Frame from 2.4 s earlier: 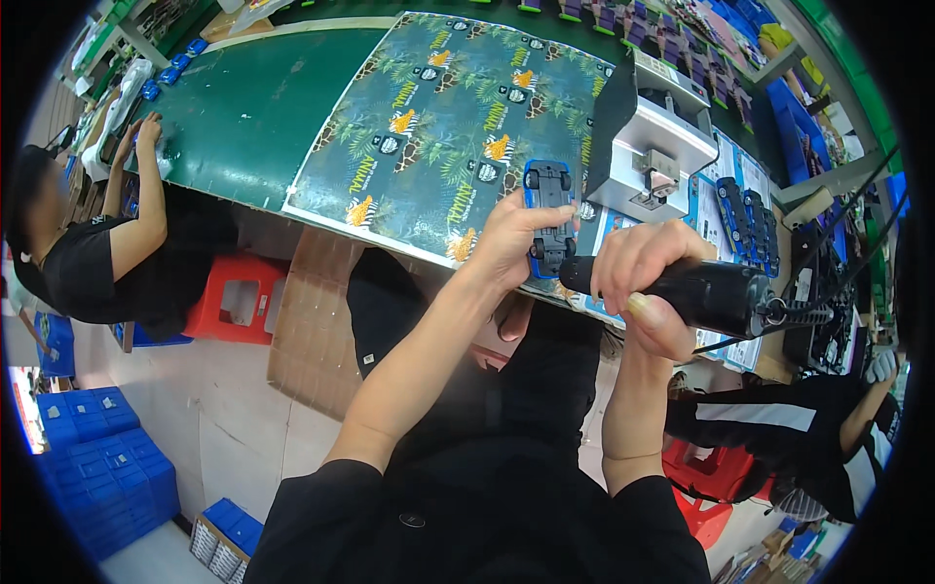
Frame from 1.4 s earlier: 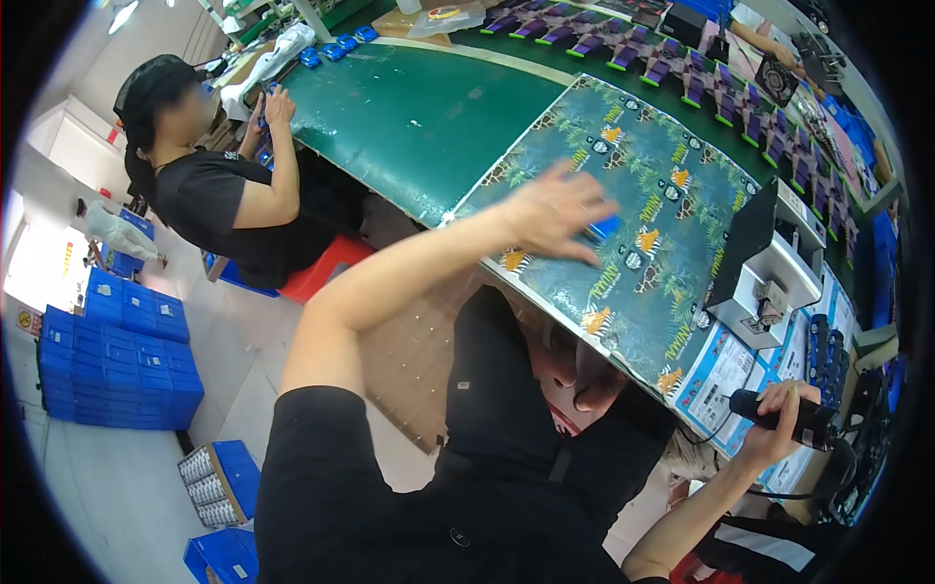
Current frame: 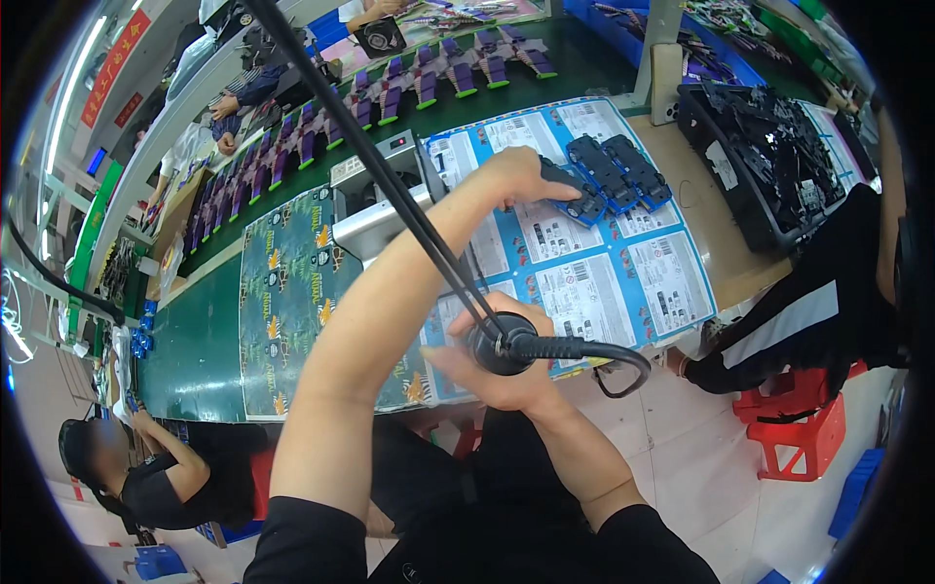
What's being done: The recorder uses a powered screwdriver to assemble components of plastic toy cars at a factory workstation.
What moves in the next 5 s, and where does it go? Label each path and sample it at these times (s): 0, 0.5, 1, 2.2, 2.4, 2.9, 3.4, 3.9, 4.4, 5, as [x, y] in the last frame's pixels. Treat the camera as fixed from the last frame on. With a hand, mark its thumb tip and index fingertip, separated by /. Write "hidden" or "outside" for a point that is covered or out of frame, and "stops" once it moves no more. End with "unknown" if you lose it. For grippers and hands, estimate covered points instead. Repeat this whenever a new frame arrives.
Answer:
black electric screwdriver: [501, 345] [534, 318] [530, 290] [343, 237] [350, 313] [267, 381] [355, 296] [340, 233] [287, 365] [270, 370]
blue toy car: [571, 193] [420, 194] [304, 382] [332, 382] [333, 382] [334, 384] [332, 385] [332, 386] [337, 382] [343, 380]
left hand: [568, 198]/[522, 178] [446, 204]/[420, 162] [280, 350]/[308, 337] [336, 358]/[340, 347] [338, 359]/[338, 342] [338, 358]/[339, 347] [337, 362]/[336, 347] [337, 361]/[336, 348] [342, 357]/[341, 343] [347, 358]/[344, 343]
right hand: [427, 362]/[457, 335] [509, 302]/[519, 295] [517, 254]/[521, 254] [312, 236]/[332, 235] [327, 273]/[335, 273] [254, 373]/[262, 353] [327, 256]/[339, 251] [304, 227]/[324, 229] [280, 342]/[273, 338] [262, 358]/[260, 345]

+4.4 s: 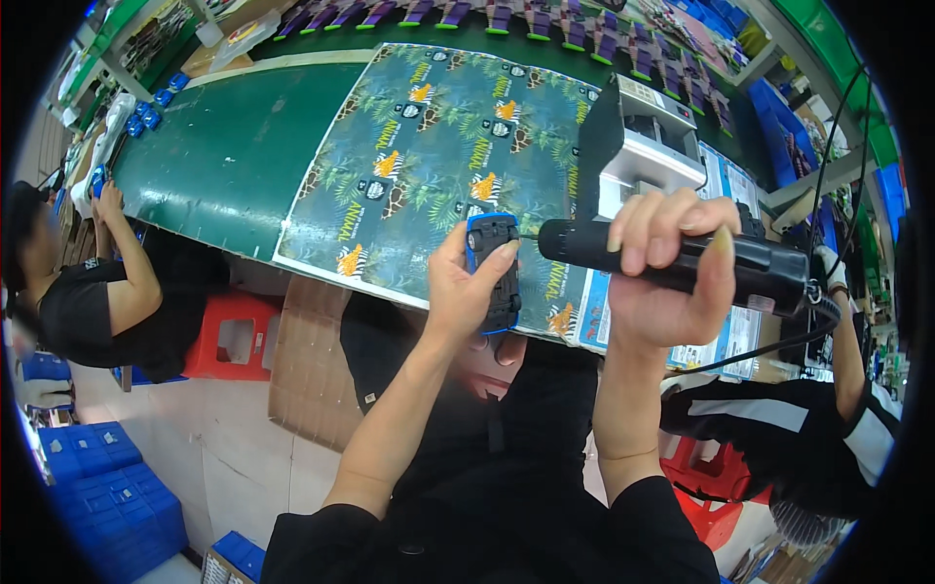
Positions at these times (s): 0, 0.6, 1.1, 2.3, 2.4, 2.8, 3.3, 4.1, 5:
black electric screwdriver: [676, 260] [639, 248] [784, 167] [749, 229] [726, 267] [640, 256] [648, 264] [608, 255] [768, 243]
blue toy car: [494, 273] [497, 275] [492, 275] [488, 274] [494, 269] [494, 273] [500, 274] [507, 265] [523, 257]
left hand: [514, 249]/[508, 231] [515, 253]/[509, 233] [512, 252]/[508, 235] [508, 247]/[502, 233] [514, 245]/[507, 232] [512, 250]/[508, 232] [517, 249]/[511, 236] [531, 252]/[520, 231] [545, 271]/[536, 213]
right hand: [723, 244]/[705, 228] [672, 235]/[662, 214] [846, 168]/[817, 155] [751, 189]/[736, 191] [765, 239]/[750, 229] [648, 233]/[644, 218] [678, 253]/[671, 231] [652, 261]/[635, 237] [760, 205]/[762, 204]

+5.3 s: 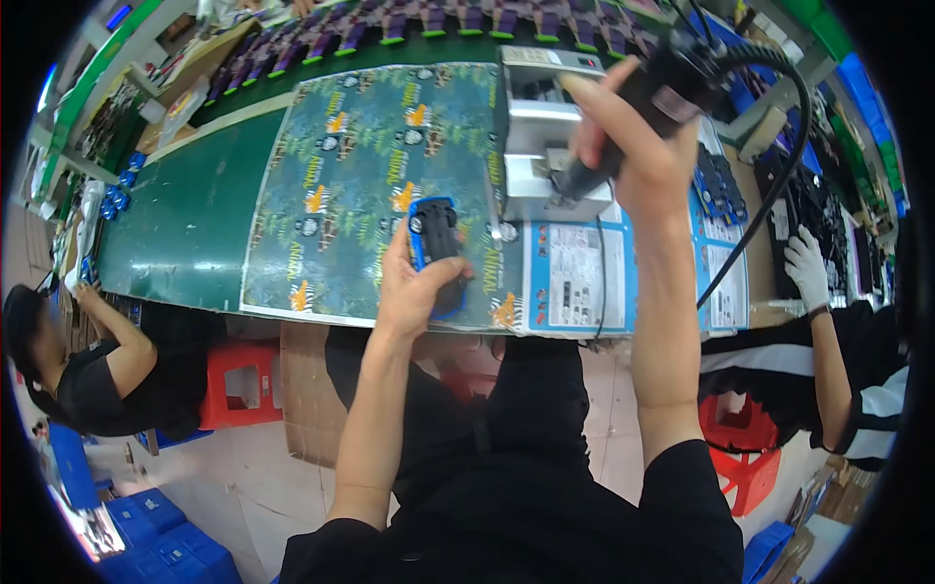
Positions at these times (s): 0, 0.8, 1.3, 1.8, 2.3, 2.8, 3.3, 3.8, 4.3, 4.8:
black electric screwdriver: [640, 120] [519, 285] [509, 290] [653, 306] [662, 264] [656, 267] [676, 278] [688, 289] [748, 354] [759, 360]
blue toy car: [437, 257] [337, 267] [333, 278] [312, 300] [290, 242] [281, 221] [232, 230] [120, 217] hidden hidden
blue toy car: [711, 185] [711, 185] [711, 185] [711, 185] [711, 185] [711, 185] [711, 185] [711, 185] [707, 179] [718, 219]
left hand: [463, 261]/[448, 216] [446, 241]/[430, 205] [459, 231]/[447, 198] [387, 193]/[422, 194] [287, 191]/[359, 166] [323, 168]/[375, 155] [306, 248]/[286, 185] [406, 270]/[381, 212] [718, 170]/[684, 148] [729, 217]/[712, 186]
right hand: [598, 98]/[607, 116] [475, 297]/[494, 273] [519, 299]/[520, 269] [658, 295]/[651, 277] [634, 237]/[648, 235] [625, 244]/[641, 236] [660, 248]/[664, 246] [670, 264]/[676, 261] [697, 343]/[721, 328] [731, 353]/[743, 333]

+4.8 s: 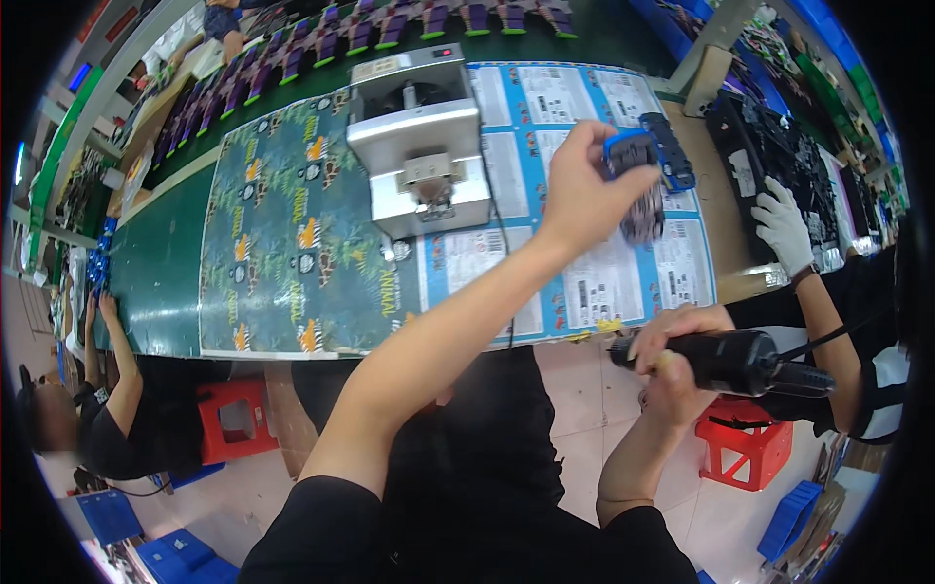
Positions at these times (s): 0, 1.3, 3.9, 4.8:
black electric screwdriver: [701, 359] [493, 131] [565, 121] [566, 118]
blue toy car: [636, 185] [362, 321] hidden [365, 458]
left hand: [651, 179]/[625, 147] [365, 284]/[367, 267] outside [400, 459]/[405, 434]
right hand: [654, 357]/[678, 325] [460, 90]/[465, 103] [574, 69]/[551, 64] [583, 73]/[553, 67]

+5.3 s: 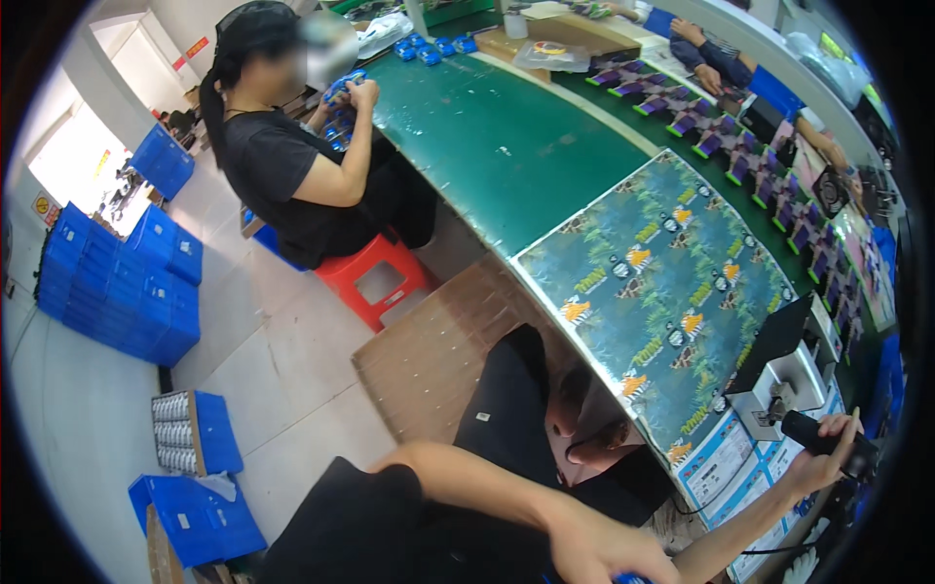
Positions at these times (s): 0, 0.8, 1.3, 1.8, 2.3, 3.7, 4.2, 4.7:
black electric screwdriver: [830, 444] [837, 423] [804, 478] [792, 451] [787, 439] [817, 464] [775, 472] [762, 463]
blue toy car: [628, 577] [639, 408] [704, 413] [706, 414] [707, 416] [694, 388] stops
left hand: outside [649, 384]/[650, 379] [710, 395]/[708, 384] [711, 398]/[710, 385] [708, 406]/[709, 392] [698, 390]/[701, 333] [699, 392]/[702, 335] [703, 392]/[707, 342]
right hand: [850, 422]/[846, 420] [846, 390]/[842, 399] [830, 478]/[826, 467] [807, 437]/[801, 434] [784, 416]/[783, 417] [835, 450]/[825, 445] [782, 469]/[778, 454] [740, 468]/[756, 456]

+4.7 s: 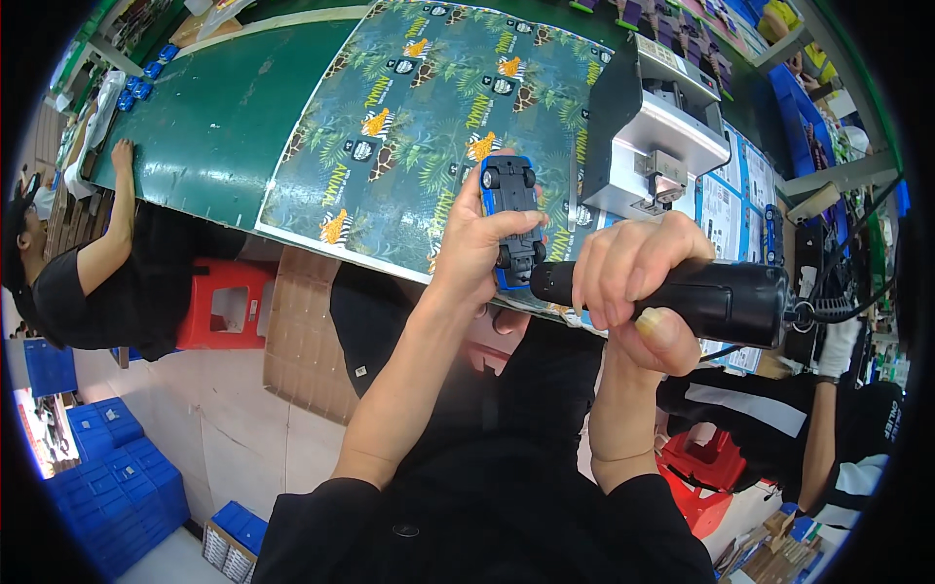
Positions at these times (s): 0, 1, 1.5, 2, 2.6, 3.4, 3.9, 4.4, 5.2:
black electric screwdriver: [665, 293] [729, 291] [723, 293] [715, 280] [741, 270] [712, 309] [760, 294] [769, 176] [737, 267]
blue toy car: [513, 222] [507, 206] [412, 155] [157, 107] hidden hidden hidden hidden hidden
blue toy car: hidden [775, 242] [775, 242] [775, 242] [775, 242] [781, 232] [497, 112] [512, 230] [526, 243]
left hand: [537, 218]/[513, 158] [434, 133]/[517, 151] [414, 210]/[441, 131] [250, 144]/[221, 134] [625, 96]/[651, 64] [784, 238]/[776, 208] [473, 35]/[516, 51] [519, 192]/[527, 192] [542, 203]/[542, 196]
right hand: [627, 321]/[649, 284] [700, 257]/[711, 255] [700, 265]/[712, 262] [687, 256]/[702, 253] [712, 242]/[722, 247] [697, 291]/[721, 275] [732, 256]/[738, 262] [728, 119]/[727, 151] [751, 230]/[738, 214]

